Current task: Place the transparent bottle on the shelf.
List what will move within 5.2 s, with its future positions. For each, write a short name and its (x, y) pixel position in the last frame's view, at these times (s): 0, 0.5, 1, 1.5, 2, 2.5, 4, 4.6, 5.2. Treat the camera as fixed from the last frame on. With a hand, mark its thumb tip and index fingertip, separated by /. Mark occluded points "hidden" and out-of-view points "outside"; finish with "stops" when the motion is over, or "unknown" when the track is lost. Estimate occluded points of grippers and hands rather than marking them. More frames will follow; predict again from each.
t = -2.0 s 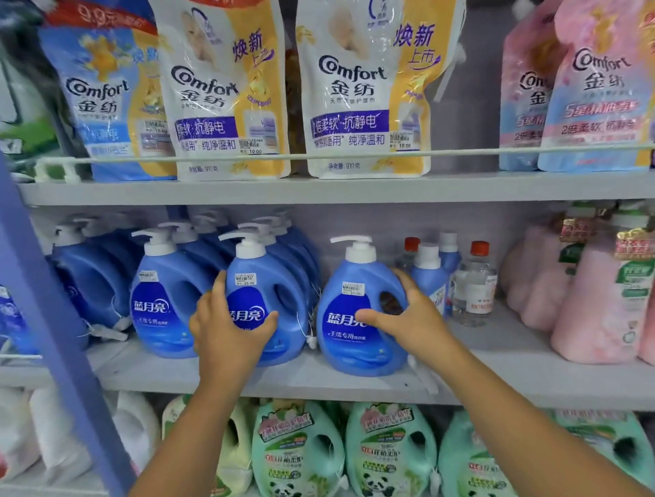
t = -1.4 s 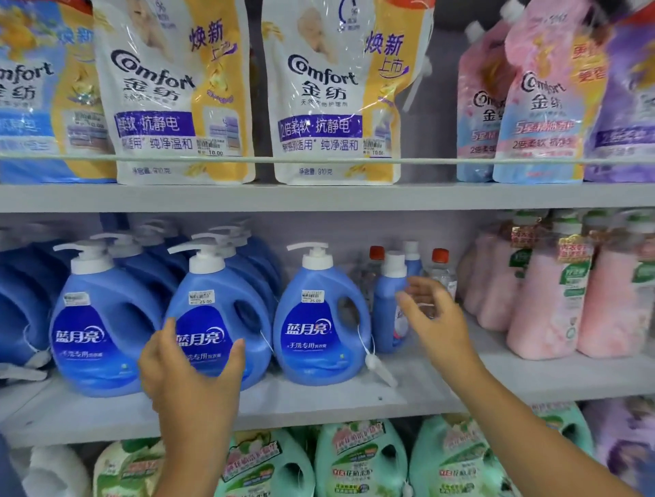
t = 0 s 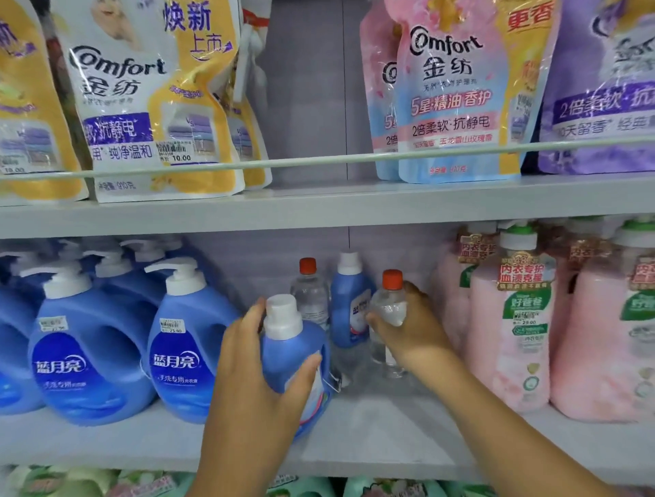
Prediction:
small blue detergent bottle with white cap: (292, 367) (302, 383) (302, 383) (302, 383) (302, 383) (302, 383) (337, 360) (335, 349) (330, 348)
small blue detergent bottle with white cap: (352, 302) (352, 302) (352, 302) (352, 302) (352, 302) (352, 302) (342, 304) (344, 302) (339, 301)
clear bottle with orange-red cap: (391, 323) (405, 345) (405, 341) (421, 355) (525, 390) stops
clear bottle with orange-red cap: (309, 297) (309, 299) (305, 270) (370, 307) (417, 367) (436, 357) stops
left hand: (318, 358)/(275, 301) (334, 289)/(307, 286) (323, 256)/(307, 239) (400, 341)/(396, 267) (442, 373)/(431, 331) (355, 349)/(342, 320) (323, 370)/(305, 326) (348, 356)/(303, 303) (334, 355)/(312, 313)
right hand: (368, 316)/(383, 295) (382, 348)/(408, 304) (386, 352)/(420, 302) (398, 364)/(440, 308) (495, 399)/(560, 339) (503, 405)/(541, 333) (320, 289)/(332, 282) (310, 346)/(346, 297) (318, 341)/(352, 306)

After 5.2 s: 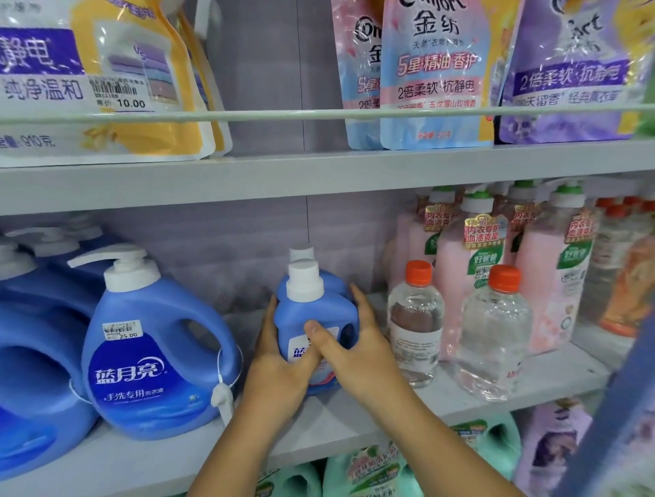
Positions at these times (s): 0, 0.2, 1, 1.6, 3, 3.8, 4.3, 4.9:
small blue detergent bottle with white cap: (312, 281) (318, 301) (318, 301) (318, 301) hidden hidden hidden hidden
clear bottle with orange-red cap: (493, 335) (493, 335) (571, 369) outside outside outside outside outside
clear bottle with orange-red cap: (414, 325) (414, 325) (470, 380) outside outside outside outside outside
left hand: (318, 336)/(287, 296) (327, 355)/(278, 303) (516, 400)/(472, 368) outside outside outside outside outside
right hand: (304, 324)/(338, 283) (340, 364)/(363, 302) (563, 409)/(563, 347) outside outside outside outside outside

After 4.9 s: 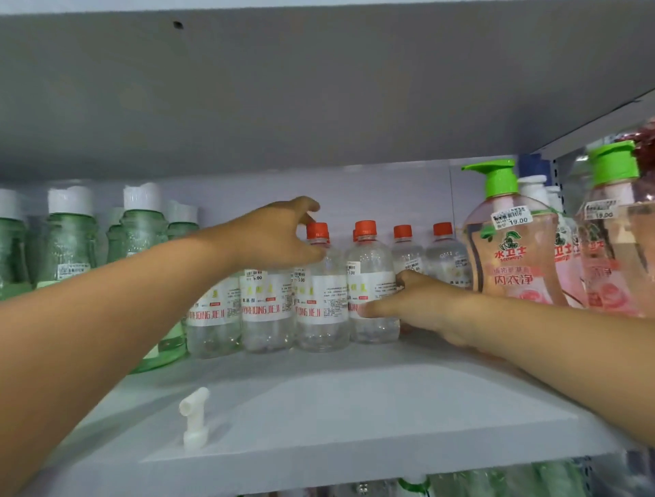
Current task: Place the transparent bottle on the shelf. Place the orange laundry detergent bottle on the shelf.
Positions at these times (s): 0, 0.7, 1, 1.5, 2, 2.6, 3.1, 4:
clear bottle with orange-red cap: (370, 284) (370, 284) (370, 283) (361, 280) (376, 270) stops
orange detergent bottle with green pump: (512, 256) (512, 256) (512, 256) (512, 256) (507, 275) (552, 275) outside outside
orange detergent bottle with green pump: (624, 246) (624, 246) (624, 246) (624, 246) (603, 268) outside outside outside
left hand: (328, 249)/(324, 206) (338, 260)/(318, 235) (338, 261)/(321, 225) (333, 253)/(308, 200) (571, 268)/(457, 245) outside/(562, 274) unknown
right hand: (359, 314)/(374, 294) (365, 310)/(369, 285) (355, 303)/(369, 284) (354, 297)/(370, 287) (631, 254)/outside outside unknown

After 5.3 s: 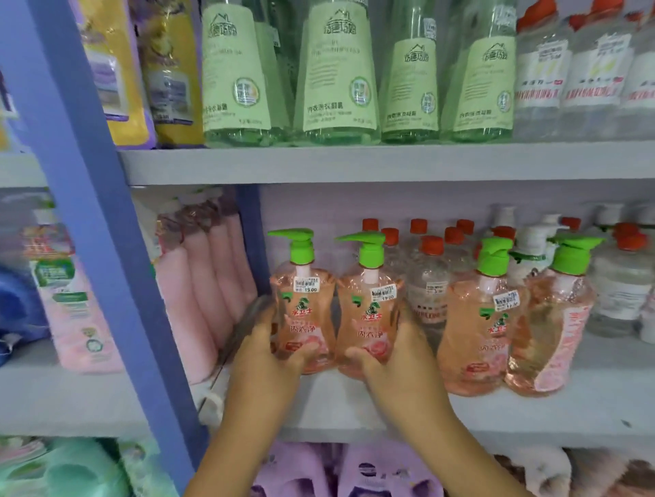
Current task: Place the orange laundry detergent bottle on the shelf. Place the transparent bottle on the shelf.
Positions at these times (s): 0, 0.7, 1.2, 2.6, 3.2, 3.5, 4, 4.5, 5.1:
orange detergent bottle with green pump: (481, 328) (481, 328) (472, 332) (304, 323) (299, 315) (304, 319) stops
orange detergent bottle with green pump: (551, 326) (551, 326) (540, 330) (375, 324) (366, 320) stops
orange detergent bottle with green pump: (303, 310) (306, 270) stops
orange detergent bottle with green pump: (369, 313) (362, 277) stops
clear bottle with orange-red cap: (431, 289) (431, 289) (431, 289) (431, 289) (431, 289) (431, 289) (401, 294) (440, 331) (460, 341)
clear bottle with orange-red cap: hidden hidden hidden (473, 298) (473, 298) (473, 298) (536, 314) (584, 335) (618, 356)
left hand: (318, 347)/(294, 307) (390, 335)/(371, 313) (469, 367)/(452, 325) (313, 367)/(296, 322) (317, 358)/(279, 307) (462, 308)/(450, 275) (469, 266)/(427, 242) (534, 382)/(509, 325) (594, 406)/(548, 350)
right hand: (345, 351)/(384, 301) (477, 354)/(497, 320) (509, 378)/(535, 333) (349, 374)/(390, 303) (371, 350)/(406, 298) (482, 277)/(504, 246) (526, 310)/(529, 269) (573, 376)/(582, 313) (617, 408)/(622, 349)

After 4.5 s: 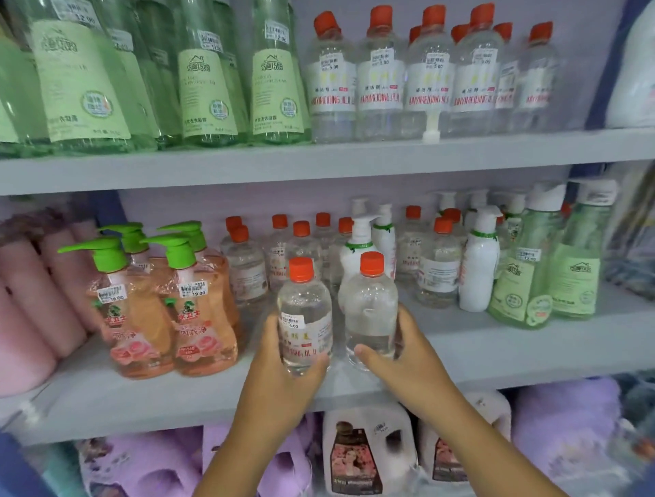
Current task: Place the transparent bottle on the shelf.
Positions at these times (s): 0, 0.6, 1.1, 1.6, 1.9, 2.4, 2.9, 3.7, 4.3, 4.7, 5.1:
clear bottle with orange-red cap: (304, 320) (316, 327) (428, 225) (513, 60) (493, 86) (508, 83) (515, 83) (514, 82) (523, 79) (565, 67) (561, 65)
clear bottle with orange-red cap: (370, 313) (388, 328) outside outside outside (629, 52) (617, 61) (594, 66) (596, 65) (632, 56) (647, 46)
left hand: (328, 357)/(303, 310) (361, 372)/(328, 329) outside/(567, 220) outside/(631, 11) (630, 70)/(555, 57) (587, 88)/(549, 71) (579, 90)/(547, 94) (539, 103)/(522, 104) (540, 101)/(524, 116) (583, 64)/(541, 97) (471, 47)/(425, 29)
right hand: (352, 349)/(373, 295) (376, 371)/(392, 322) outside outside (610, 80)/(615, 65) (580, 97)/(592, 84) (565, 101)/(560, 93) (560, 107)/(571, 92) (559, 108)/(567, 93) (584, 91)/(589, 85) (519, 12)/outside

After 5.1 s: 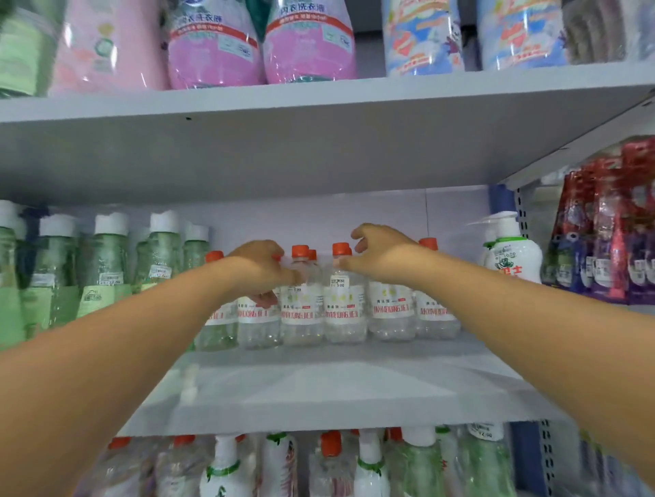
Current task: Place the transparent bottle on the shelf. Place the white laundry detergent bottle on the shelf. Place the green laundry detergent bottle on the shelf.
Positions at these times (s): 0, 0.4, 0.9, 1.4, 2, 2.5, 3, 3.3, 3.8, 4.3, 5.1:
clear bottle with orange-red cap: (435, 302) (435, 302) (435, 302) (417, 287) (425, 288) stops
white pump detergent bottle: (514, 261) (514, 261) (514, 261) (514, 261) (513, 285) (445, 294) (409, 292) (396, 288) (350, 415) outside outside
white pump detergent bottle: (491, 256) (491, 256) (491, 256) (491, 256) (491, 256) (491, 256) (494, 279) (483, 279) (520, 348) outside outside
left hand: (307, 277)/(285, 258) (308, 275)/(292, 262) (245, 246)/(239, 238) (218, 291)/(198, 262) (352, 271)/(347, 266) (458, 320)/(440, 297) (419, 312)/(394, 289) (415, 308)/(391, 283) (366, 454)/(332, 383) outside outside
right hand: (330, 258)/(349, 230) (329, 267)/(341, 240) (375, 238)/(395, 205) (412, 305)/(441, 281) (502, 290)/(528, 285) (443, 294)/(439, 300) (480, 292)/(498, 286) (470, 291)/(486, 285) (556, 414)/(546, 375) outside outside

